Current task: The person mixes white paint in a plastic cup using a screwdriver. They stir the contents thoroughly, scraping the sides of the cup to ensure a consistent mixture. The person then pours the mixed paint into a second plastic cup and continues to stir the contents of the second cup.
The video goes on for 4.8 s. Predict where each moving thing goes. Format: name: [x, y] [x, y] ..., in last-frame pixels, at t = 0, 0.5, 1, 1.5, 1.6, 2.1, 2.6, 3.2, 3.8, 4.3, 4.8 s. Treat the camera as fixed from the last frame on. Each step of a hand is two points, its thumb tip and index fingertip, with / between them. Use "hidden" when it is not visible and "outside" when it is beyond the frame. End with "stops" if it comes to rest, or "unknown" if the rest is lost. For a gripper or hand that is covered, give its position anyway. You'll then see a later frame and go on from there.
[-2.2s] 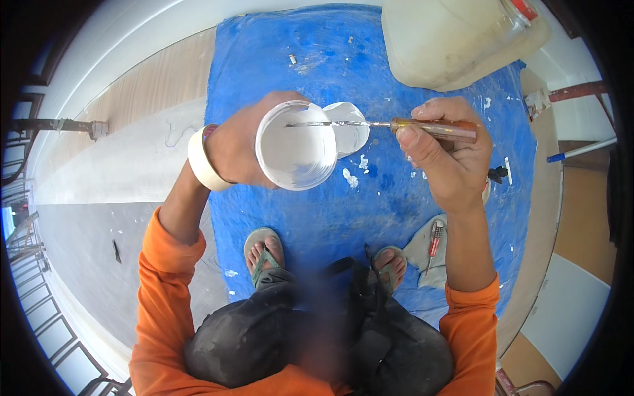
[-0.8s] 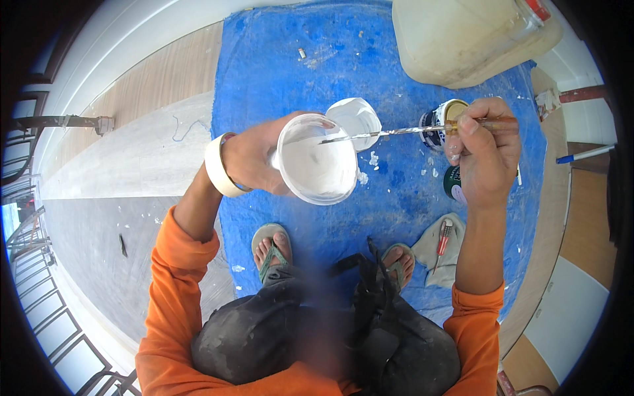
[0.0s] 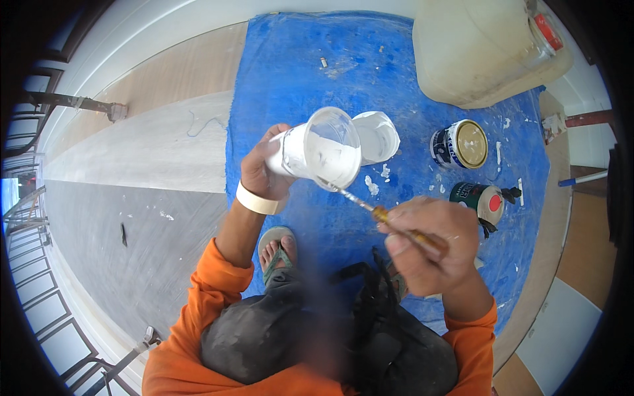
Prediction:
clear plastic cup of white paint: [315, 149] [305, 163] [306, 156] [307, 148] [306, 142] [304, 127] [311, 122] [307, 131] [323, 133] [328, 131] [320, 132]
screwdriver with amber handle: [376, 213] [359, 185] [361, 194] [373, 177] [376, 184] [374, 184] [383, 183] [366, 163] [367, 144] [388, 147] [393, 151]
left hand: [268, 140]/[292, 123] [260, 127]/[287, 127] [262, 128]/[289, 125] [259, 124]/[282, 119] [255, 120]/[276, 113] [251, 97]/[267, 87] [256, 97]/[274, 87] [272, 114]/[296, 102] [286, 116]/[315, 103] [289, 113]/[323, 106] [281, 111]/[310, 109]
right hand: [387, 237]/[391, 220] [372, 210]/[379, 203] [376, 209]/[386, 211] [390, 196]/[402, 202] [396, 201]/[408, 207] [388, 202]/[401, 202] [402, 202]/[409, 199] [388, 179]/[393, 172] [390, 163]/[397, 162] [404, 152]/[414, 150] [422, 150]/[433, 150]

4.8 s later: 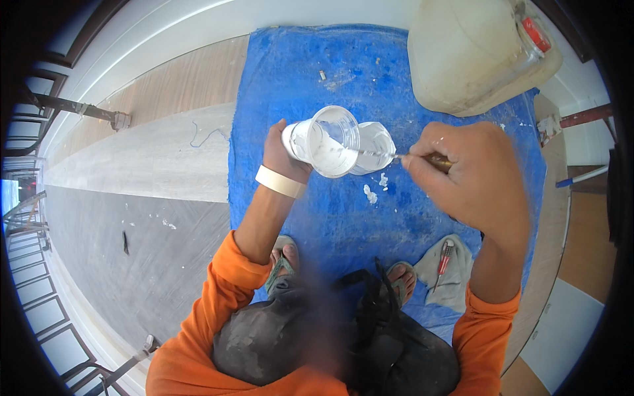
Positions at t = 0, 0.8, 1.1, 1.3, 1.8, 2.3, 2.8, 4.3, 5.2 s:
clear plastic cup of white paint: [322, 142] [350, 133] [348, 126] [322, 137] [320, 141] [312, 140] [315, 141] [311, 138] [318, 143]
screwdriver with amber handle: [390, 155] [406, 152] [399, 152] [376, 146] [392, 140] [381, 134] [384, 136] [410, 185] [404, 176]
left hand: [284, 122]/[312, 119] [307, 119]/[329, 125] [302, 111]/[327, 115] [299, 122]/[310, 119] [290, 120]/[318, 117] [321, 136]/[315, 119] [308, 127]/[317, 116] [268, 114]/[289, 111] [277, 115]/[301, 114]
right hand: [418, 153]/[428, 153] [428, 153]/[436, 152] [425, 150]/[436, 150] [402, 146]/[415, 147] [407, 145]/[417, 146] [402, 135]/[415, 138] [400, 145]/[408, 146] [441, 193]/[448, 197] [429, 182]/[435, 181]

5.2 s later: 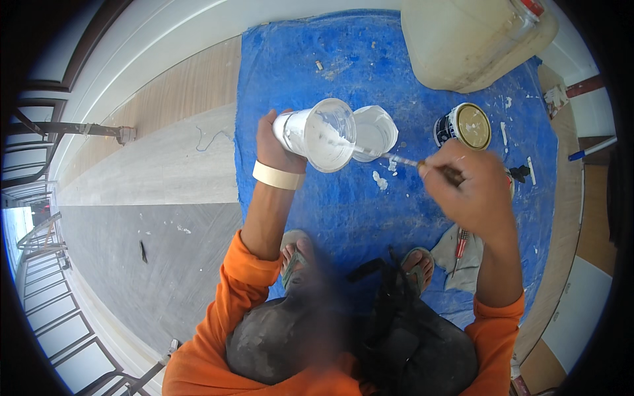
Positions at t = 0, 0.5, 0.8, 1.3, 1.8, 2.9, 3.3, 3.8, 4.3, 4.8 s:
clear plastic cup of white paint: [317, 135] [320, 134] [320, 136] [320, 135] [322, 134] [316, 134] [319, 131] [313, 130] [309, 132] [305, 140]
screwdriver with amber handle: [404, 160] [408, 143] [392, 144] [380, 135] [388, 133] [374, 160] [386, 132] [403, 147] [392, 149] [377, 174]
left hand: [272, 112]/[296, 108] [274, 112]/[299, 109] [277, 114]/[305, 110] [279, 112]/[306, 110] [281, 112]/[307, 109] [282, 111]/[318, 105] [280, 111]/[311, 106] [269, 113]/[293, 107] [261, 113]/[283, 102] [256, 118]/[270, 106]
right hand: [431, 165]/[437, 163] [431, 164]/[437, 162] [412, 161]/[425, 163] [403, 150]/[414, 150] [408, 150]/[420, 150] [394, 155]/[407, 154] [407, 143]/[417, 145] [429, 166]/[441, 167] [411, 169]/[422, 170] [397, 193]/[408, 192]

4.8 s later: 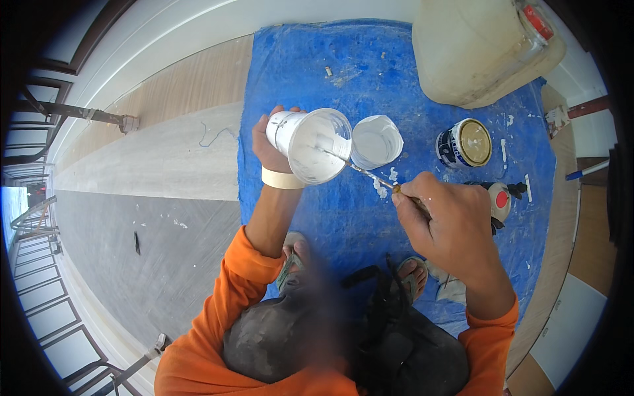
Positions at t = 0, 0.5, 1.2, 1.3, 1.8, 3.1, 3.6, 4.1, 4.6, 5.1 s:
screwdriver with amber handle: [382, 182] [371, 190] [390, 169] [387, 175] [360, 202] [385, 164] [379, 181] [386, 174] stops
left hand: [264, 118]/[280, 107] [260, 119]/[276, 109] [266, 110]/[298, 108] [271, 108]/[306, 108] [266, 111]/[295, 110] [273, 108]/[299, 110] [272, 107]/[295, 108] [271, 104]/[299, 110] stops
right hand: [401, 201]/[411, 201] [385, 219]/[399, 220] [408, 190]/[420, 191] [405, 196]/[416, 195] [375, 222]/[387, 224] [398, 182]/[410, 184] [393, 201]/[405, 201] [408, 186]/[417, 185] [406, 187]/[415, 186] [400, 190]/[410, 190]

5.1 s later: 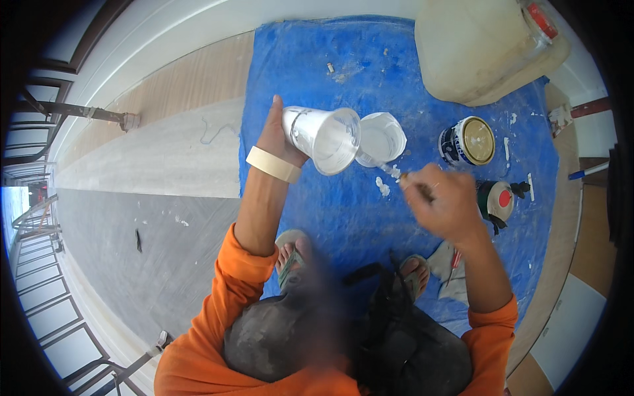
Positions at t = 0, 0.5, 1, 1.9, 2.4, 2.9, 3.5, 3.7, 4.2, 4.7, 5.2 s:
clear plastic cup of white paint: [322, 138] [324, 138] [322, 137] [324, 140] [326, 135] [328, 98] [314, 109] [318, 110] [319, 108] stops
screwdriver with amber handle: [388, 169] [382, 179] [378, 187] [389, 174] [398, 167] [421, 159] [393, 179] [397, 178] [402, 171] [420, 167] [392, 167]
left hand: [276, 97]/[307, 106] [275, 93]/[306, 101] [275, 94]/[304, 102] [280, 96]/[306, 106] [279, 94]/[307, 101] [290, 55]/[327, 60] [277, 72]/[307, 73] [282, 73]/[311, 77] [278, 73]/[303, 75] [276, 65]/[295, 67] [276, 63]/[300, 64]
right hand: [404, 188]/[414, 188] [400, 192]/[409, 191] [397, 198]/[406, 199] [412, 185]/[421, 187] [416, 181]/[427, 185] [426, 179]/[435, 179] [400, 195]/[411, 195] [404, 195]/[413, 192] [408, 187]/[416, 187] [424, 186]/[433, 181] [399, 184]/[404, 177]

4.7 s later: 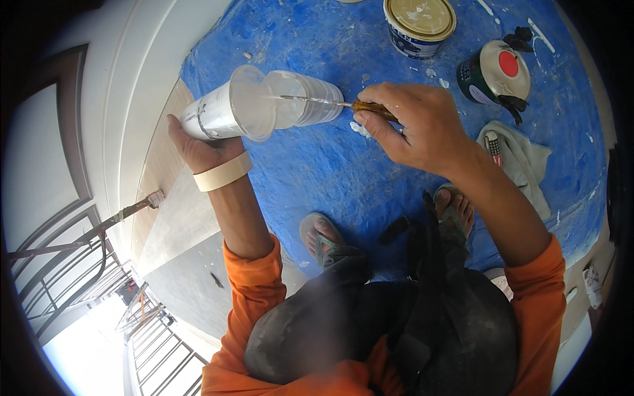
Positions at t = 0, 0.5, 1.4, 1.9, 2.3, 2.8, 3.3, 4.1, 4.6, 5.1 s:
clear plastic cup of white paint: [230, 108] [229, 111] [224, 118] [226, 114] [220, 121] [219, 118] [214, 115] stops
screwdriver with amber handle: [336, 102] [319, 120] [316, 113] [316, 111] [311, 130] [316, 120] [304, 131] [311, 127] [311, 124] [320, 111]
left hand: [167, 121]/[191, 100] [162, 123]/[187, 99] [157, 120]/[185, 103] [152, 125]/[187, 97] [150, 131]/[184, 91] [148, 128]/[184, 94] [147, 130]/[177, 91] [146, 138]/[179, 90] [142, 130]/[177, 90] [145, 126]/[179, 94]
right hand: [360, 119]/[367, 105] [340, 132]/[344, 120] [339, 122]/[342, 108] [338, 123]/[342, 110] [331, 141]/[337, 130] [338, 130]/[341, 117] [327, 140]/[333, 131] [332, 138]/[339, 129] [327, 132]/[341, 123] [337, 129]/[349, 120]

